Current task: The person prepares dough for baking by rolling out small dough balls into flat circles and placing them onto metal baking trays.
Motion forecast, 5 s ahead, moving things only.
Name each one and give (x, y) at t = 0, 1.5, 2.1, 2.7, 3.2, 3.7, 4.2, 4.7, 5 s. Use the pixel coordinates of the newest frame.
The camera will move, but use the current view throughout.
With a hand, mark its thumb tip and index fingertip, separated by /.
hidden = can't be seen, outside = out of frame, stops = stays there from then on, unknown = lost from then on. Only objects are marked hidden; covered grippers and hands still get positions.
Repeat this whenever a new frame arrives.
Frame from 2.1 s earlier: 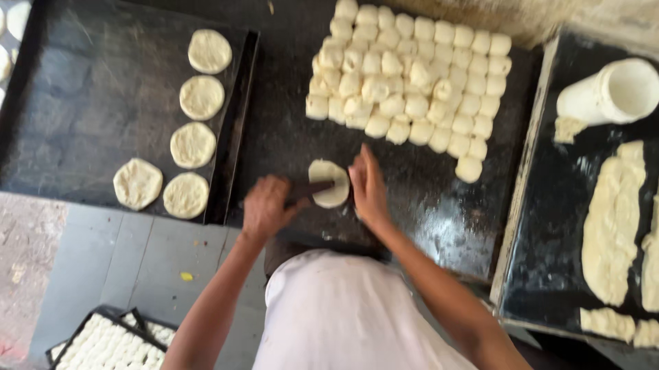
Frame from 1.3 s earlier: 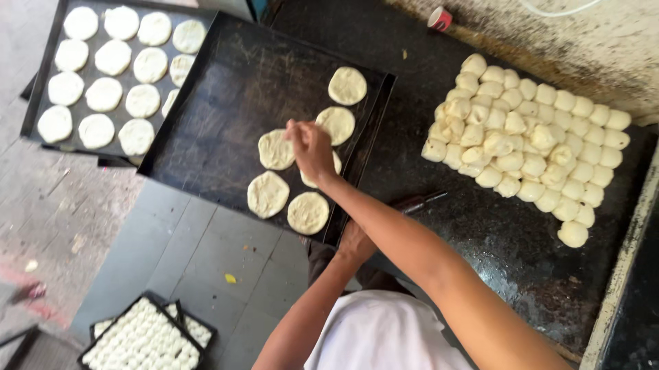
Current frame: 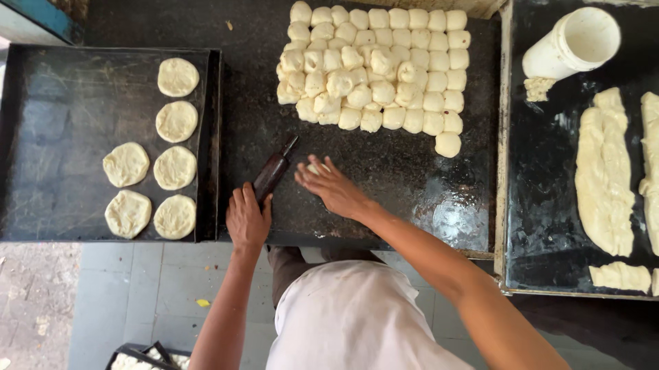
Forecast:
dark wooden rolling pin: (270, 176) (251, 197) (259, 184) (269, 168) (265, 170) (271, 170) (297, 177) (306, 203) (260, 167)
pale dough piece: (315, 170) (212, 179) (133, 116) stops
pale dough piece: hidden hidden hidden (332, 175) (308, 174) (309, 180) (313, 181) (313, 181) (306, 183)
left hand: (269, 198)/(247, 187) (270, 196)/(254, 188) (268, 197)/(255, 185) (269, 190)/(246, 179) (269, 187)/(244, 178) (272, 191)/(249, 181) (295, 193)/(276, 174) (300, 207)/(285, 184) (267, 187)/(245, 182)
right hand: (320, 190)/(299, 175) (204, 165)/(202, 163) (220, 147)/(220, 142) (337, 163)/(336, 150) (328, 177)/(306, 163) (310, 194)/(300, 170) (323, 154)/(319, 138) (329, 171)/(328, 157) (298, 180)/(305, 168)

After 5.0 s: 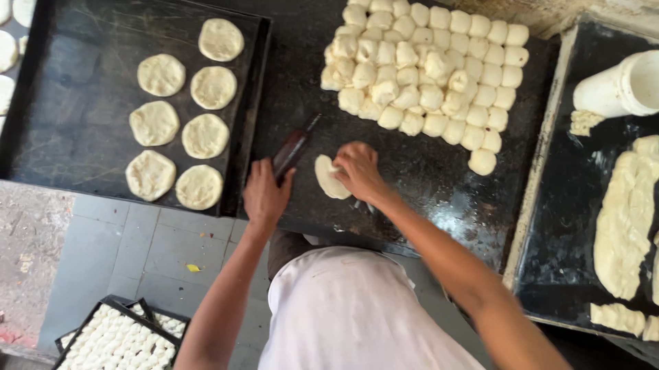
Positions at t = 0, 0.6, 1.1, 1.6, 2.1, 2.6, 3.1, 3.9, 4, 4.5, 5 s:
dark wooden rolling pin: (289, 153) (297, 159) (303, 164) (300, 162) (301, 160) (302, 165) (338, 164) (290, 150) (294, 160) (303, 157) (298, 164)
pale dough piece: (333, 177) (175, 25) (177, 31) stops
pale dough piece: hidden hidden (381, 90) (361, 174) (358, 170) (347, 174) (356, 169) (333, 168) (329, 187) (98, 175) (112, 168)
left hand: (294, 175)/(272, 167) (298, 186)/(284, 164) (293, 185)/(279, 164) (297, 183)/(278, 168) (301, 180)/(279, 165) (301, 185)/(280, 170) (334, 177)/(313, 156) (294, 171)/(271, 164) (294, 176)/(273, 168) (297, 187)/(289, 167) (294, 185)/(284, 170)
right hand: (329, 174)/(338, 163) (171, 27)/(156, 24) (362, 108)/(371, 110) (357, 177)/(368, 159) (360, 188)/(355, 160) (340, 195)/(345, 155) (365, 144)/(360, 136) (329, 167)/(338, 157) (314, 178)/(319, 173) (116, 166)/(102, 176) (295, 132)/(297, 137)

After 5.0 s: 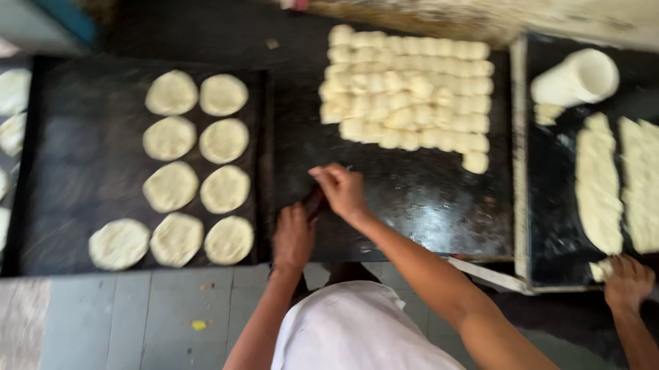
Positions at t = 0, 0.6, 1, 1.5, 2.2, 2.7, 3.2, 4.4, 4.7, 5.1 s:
dark wooden rolling pin: (313, 201) (323, 195) (323, 196) (325, 195) (365, 194) (369, 207) hidden (335, 184) stops
pale dough piece: hidden (384, 191) (374, 165) (365, 172) (369, 193) (369, 193) (342, 221) (136, 189) stops
pale dough piece: (371, 134) (371, 134) (371, 134) (371, 134) (371, 134) (371, 134) (371, 134) (386, 135) (380, 189) (371, 193)
left hand: (314, 222)/(301, 209) (325, 215)/(302, 205) (326, 215)/(303, 206) (327, 213)/(304, 206) (361, 207)/(336, 194) (371, 215)/(352, 189) (329, 213)/(311, 201) (332, 207)/(313, 194) stops
right hand: (314, 173)/(314, 177) (391, 183)/(390, 170) (375, 176)/(369, 167) (376, 183)/(360, 173) (388, 168)/(385, 159) (389, 179)/(386, 172) (323, 214)/(322, 213) (398, 145)/(393, 132) (391, 200)/(393, 175) (382, 202)/(374, 175)

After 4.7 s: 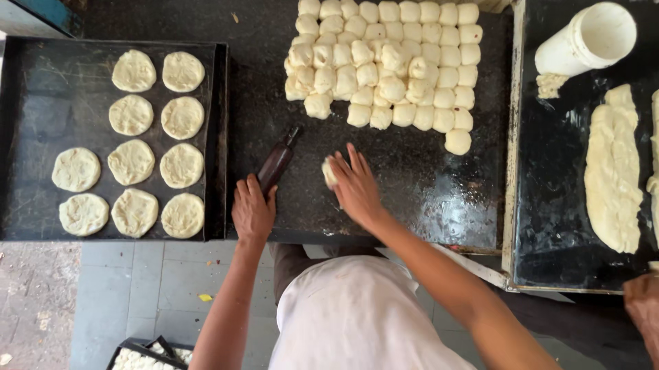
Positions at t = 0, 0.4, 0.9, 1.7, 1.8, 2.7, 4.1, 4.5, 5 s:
dark wooden rolling pin: (274, 166) (271, 167) (299, 167) (275, 176) (262, 165) (297, 164) (277, 163) (316, 177) (293, 182)
pale dough piece: (331, 172) (319, 176) (318, 177) (318, 177) (313, 177) (83, 116) stops
pale dough piece: (318, 106) (318, 106) (318, 106) (318, 106) (318, 106) (318, 106) (327, 174) (322, 172) (322, 172)
left hand: (273, 187)/(249, 176) (272, 188)/(249, 177) (301, 183)/(279, 169) (282, 192)/(259, 184) (270, 186)/(248, 184) (283, 194)/(274, 178) (282, 177)/(256, 171) (319, 191)/(294, 172) (293, 198)/(274, 181)
right hand: (332, 183)/(333, 157) (318, 185)/(307, 156) (315, 151)/(315, 144) (321, 164)/(326, 147) (311, 171)/(312, 160) (181, 130)/(186, 132) (309, 214)/(313, 172) (334, 144)/(330, 139) (331, 163)/(334, 142)

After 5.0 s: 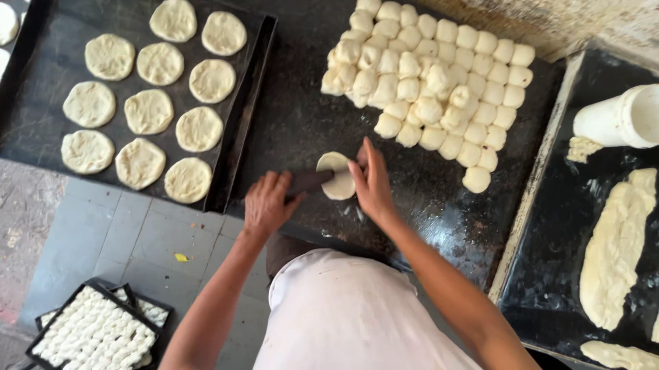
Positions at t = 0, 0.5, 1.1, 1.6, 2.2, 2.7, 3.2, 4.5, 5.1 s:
dark wooden rolling pin: (307, 182) (308, 172) (310, 161) (294, 172) (291, 169) (311, 156) (336, 185) hidden (300, 162)
pale dough piece: (337, 176) (203, 174) (48, 142) stops
pale dough piece: (388, 125) (388, 125) (388, 125) (389, 129) (213, 109) (55, 91) stops
left hand: (302, 197)/(289, 176) (287, 186)/(272, 173) (295, 195)/(288, 177) (288, 192)/(270, 172) (291, 188)/(268, 172) (316, 172)/(292, 158) (333, 192)/(319, 169) (308, 188)/(302, 168) (296, 182)/(276, 163)
right hand: (350, 173)/(359, 153) (188, 164)/(194, 166) (169, 140)/(162, 134) (391, 141)/(389, 125) (343, 169)/(329, 158) (340, 169)/(341, 163) (365, 160)/(363, 154) (121, 68)/(128, 79) (407, 144)/(405, 127)

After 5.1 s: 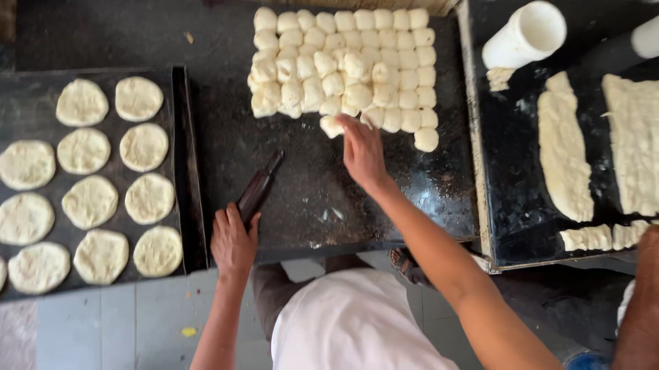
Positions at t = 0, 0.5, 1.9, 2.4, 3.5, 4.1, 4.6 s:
dark wooden rolling pin: (253, 195) (255, 196) (239, 187) hidden (260, 191) (261, 192) (273, 171)
pale dough piece: (333, 125) (289, 158) (289, 190) outside (4, 176) stops
pale dough piece: (373, 116) (373, 116) (373, 116) (373, 116) (361, 119) (334, 150) (310, 176)
left hand: (258, 215)/(231, 206) (262, 215)/(233, 210) (251, 208)/(226, 200) (260, 209)/(241, 197) (263, 210)/(238, 201) (266, 211)/(240, 203) (279, 189)/(253, 185)
right hand: (344, 139)/(335, 124) (299, 175)/(288, 173) (290, 185)/(291, 171) outside (367, 131)/(365, 116) (316, 183)/(298, 172) (298, 196)/(298, 176)

